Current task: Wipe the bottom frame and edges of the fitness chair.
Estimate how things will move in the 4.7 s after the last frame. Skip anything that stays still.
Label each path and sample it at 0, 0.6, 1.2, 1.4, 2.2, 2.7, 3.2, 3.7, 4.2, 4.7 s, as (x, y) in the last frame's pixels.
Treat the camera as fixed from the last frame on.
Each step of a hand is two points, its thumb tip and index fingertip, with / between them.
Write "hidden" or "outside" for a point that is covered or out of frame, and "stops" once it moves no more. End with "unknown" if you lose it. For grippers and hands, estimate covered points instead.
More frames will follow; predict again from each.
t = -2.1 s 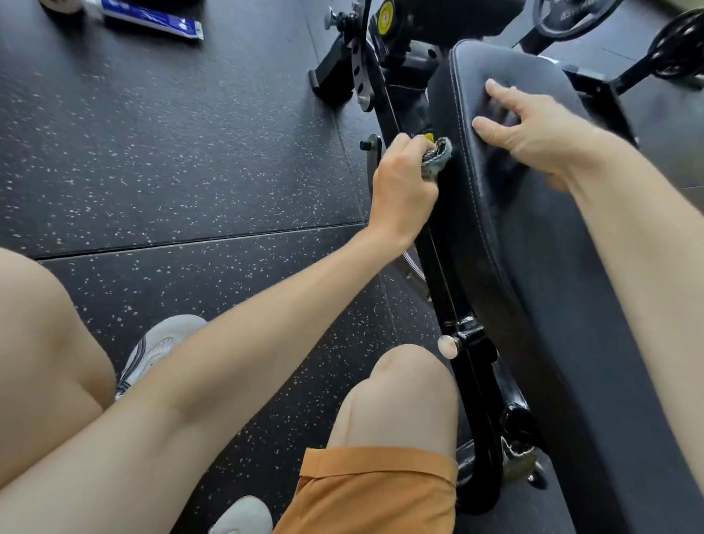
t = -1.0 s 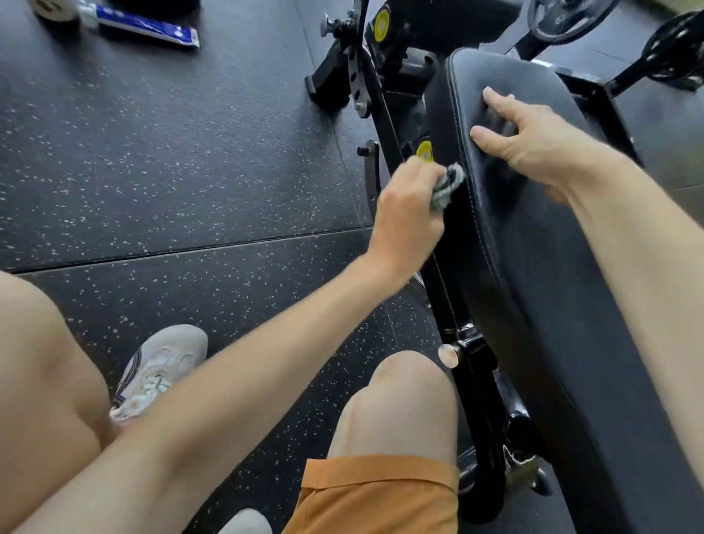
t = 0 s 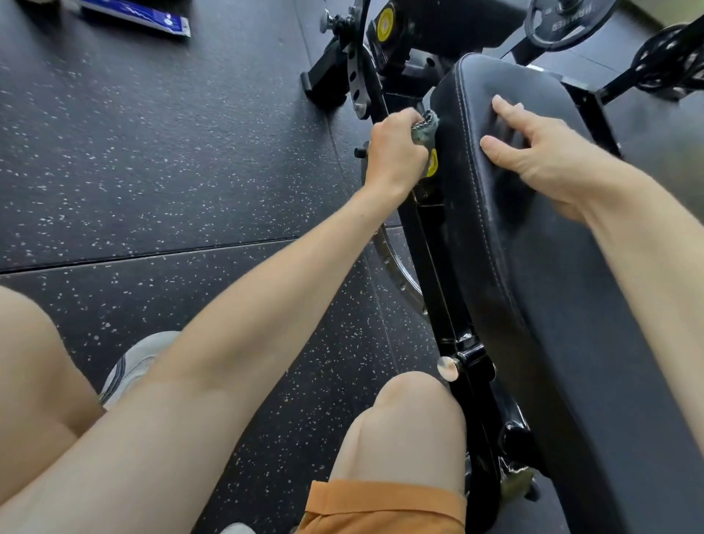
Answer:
green cleaning towel: (425, 130) (365, 198) (350, 204) (349, 226) (351, 230) (341, 231) (340, 236) (354, 233) (374, 184) (441, 167)
left hand: (398, 155)/(419, 145) (366, 188)/(364, 183) (345, 191)/(352, 193) (342, 208)/(352, 210) (343, 216)/(349, 210) (335, 245)/(344, 204) (344, 211)/(338, 208) (352, 241)/(357, 227) (379, 198)/(379, 174) (423, 187)/(442, 157)
right hand: (478, 139)/(492, 95) (475, 134)/(489, 100) (352, 213)/(374, 193) (347, 237)/(352, 220) (344, 252)/(349, 239) (348, 240)/(349, 232) (341, 253)/(345, 255) (368, 237)/(361, 234) (389, 216)/(389, 201) (477, 213)/(513, 157)

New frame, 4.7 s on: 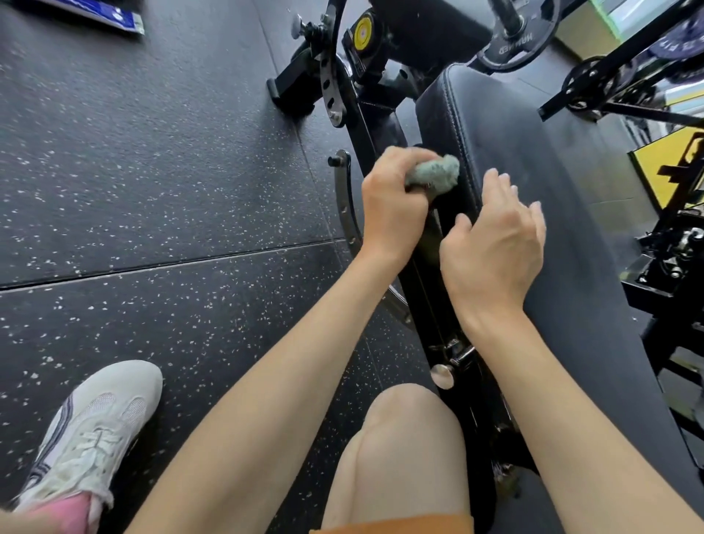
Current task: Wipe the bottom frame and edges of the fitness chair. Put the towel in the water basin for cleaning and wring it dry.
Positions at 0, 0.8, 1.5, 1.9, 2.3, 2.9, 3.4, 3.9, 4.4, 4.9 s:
green cleaning towel: (435, 175) (427, 187) (388, 185) (390, 156) (402, 119) outside outside outside outside outside
left hand: (416, 195)/(435, 165) (399, 203)/(431, 174) (382, 207)/(398, 171) (397, 155)/(377, 132) (393, 105)/(401, 102) outside outside outside outside outside
right hand: (473, 220)/(505, 165) (466, 199)/(491, 178) (459, 154)/(485, 144) (442, 185)/(466, 173) (464, 166)/(476, 169) (464, 179)/(473, 156) outside outside outside outside

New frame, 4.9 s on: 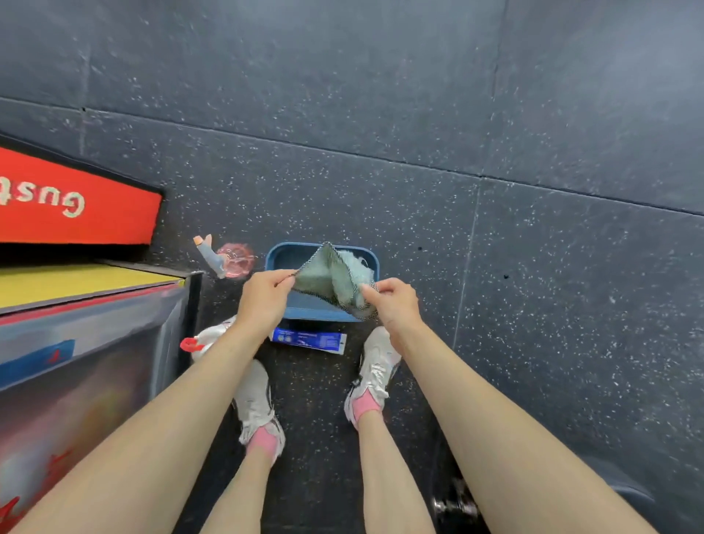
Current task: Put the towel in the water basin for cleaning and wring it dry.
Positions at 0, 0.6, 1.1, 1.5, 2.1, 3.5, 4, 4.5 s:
green cleaning towel: (332, 280) (318, 283) (325, 284) (336, 289) (331, 292) (337, 279) (331, 269) (329, 278)
left hand: (291, 275)/(297, 268) (295, 283)/(303, 273) (302, 277)/(299, 275) (337, 285)/(329, 297) (319, 266)/(321, 273) (346, 283)/(342, 292) (332, 265)/(328, 276) (301, 269)/(292, 260)
right hand: (361, 285)/(369, 289) (339, 289)/(330, 278) (333, 290)/(339, 289) (342, 265)/(328, 274) (328, 276)/(323, 281) unknown

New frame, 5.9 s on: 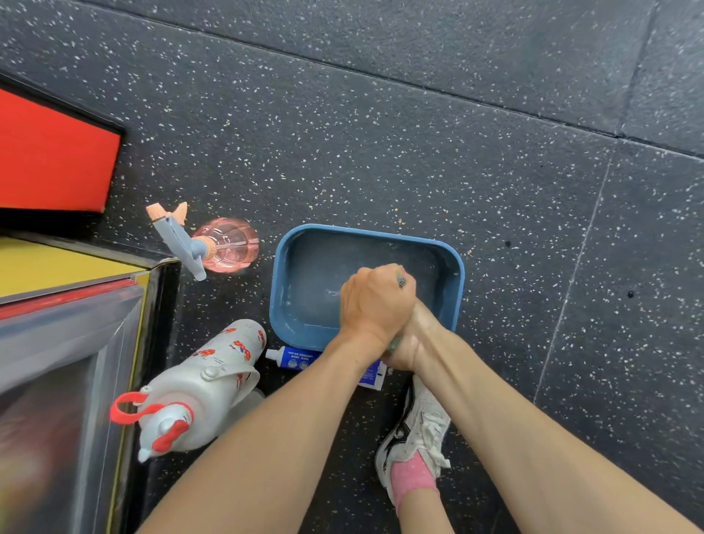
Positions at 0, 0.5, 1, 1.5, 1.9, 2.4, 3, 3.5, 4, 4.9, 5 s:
green cleaning towel: (400, 284) (367, 296) (369, 295) (359, 292) (359, 317) (389, 290) (382, 291) (390, 298) (392, 298) (386, 297) (387, 303)
left hand: (400, 271)/(396, 295) (339, 260)/(311, 251) (390, 317)/(390, 298) (335, 312)/(323, 240) (370, 332)/(371, 275) (386, 301)/(390, 274) (375, 283)/(388, 282) (349, 316)/(396, 253) (366, 290)/(373, 288) (351, 311)/(376, 278) (361, 307)/(373, 288)

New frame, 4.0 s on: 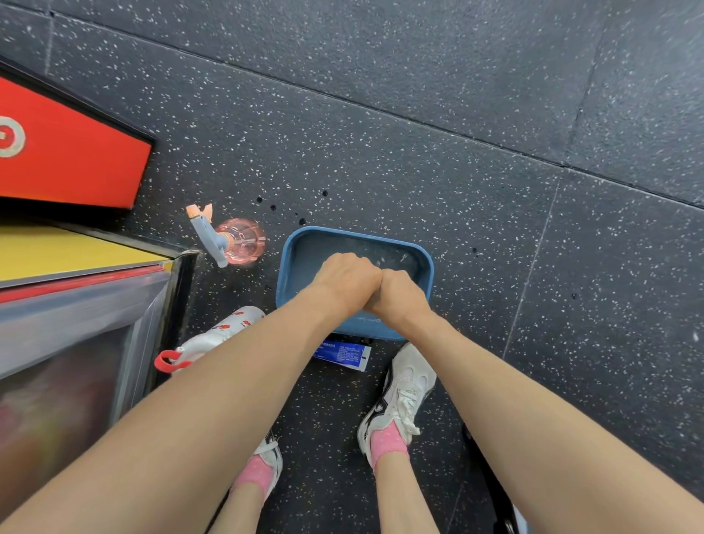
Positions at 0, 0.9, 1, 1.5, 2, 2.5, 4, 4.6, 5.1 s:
green cleaning towel: (374, 286) (369, 284) (369, 289) (368, 289) (369, 293) (363, 288) (509, 243) (656, 167) outside
left hand: (353, 279)/(359, 279) (341, 296)/(362, 269) (349, 293)/(359, 277) (348, 304)/(350, 301) (362, 318)/(361, 304) (345, 284)/(345, 278) (406, 267)/(497, 232) unknown
right hand: (364, 297)/(370, 298) (368, 315)/(369, 303) (371, 313)/(375, 303) (375, 287)/(374, 277) (385, 294)/(377, 279) (360, 308)/(371, 302) (555, 202)/(529, 179) outside outside

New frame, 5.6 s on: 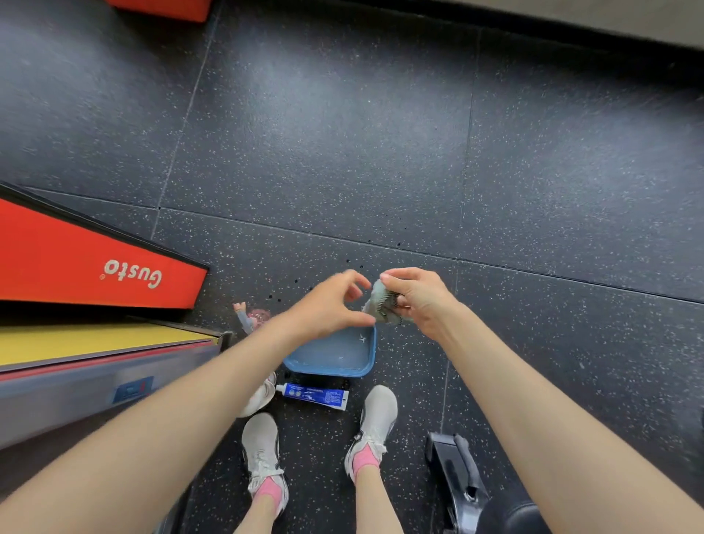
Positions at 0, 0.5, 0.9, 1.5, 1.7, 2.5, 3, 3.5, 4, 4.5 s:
green cleaning towel: (383, 301) (358, 303) (351, 283) (354, 274) (349, 271) (372, 294) (351, 305) (353, 284) (328, 281) (307, 283)
left hand: (374, 324)/(370, 290) (343, 270)/(349, 275) (321, 255)/(320, 263) (345, 279)/(346, 272) (339, 284)/(345, 282) (369, 296)/(350, 294) (381, 286)/(378, 292) (386, 274)/(385, 276) (321, 220)/(315, 228) (258, 211)/(251, 224)
right hand: (377, 279)/(380, 277) (407, 314)/(393, 309) (405, 287)/(402, 285) (345, 299)/(351, 291) (339, 307)/(351, 291) (392, 301)/(383, 278) (363, 311)/(362, 304) (341, 305)/(349, 279) (356, 306)/(360, 325) (366, 329)/(373, 326)

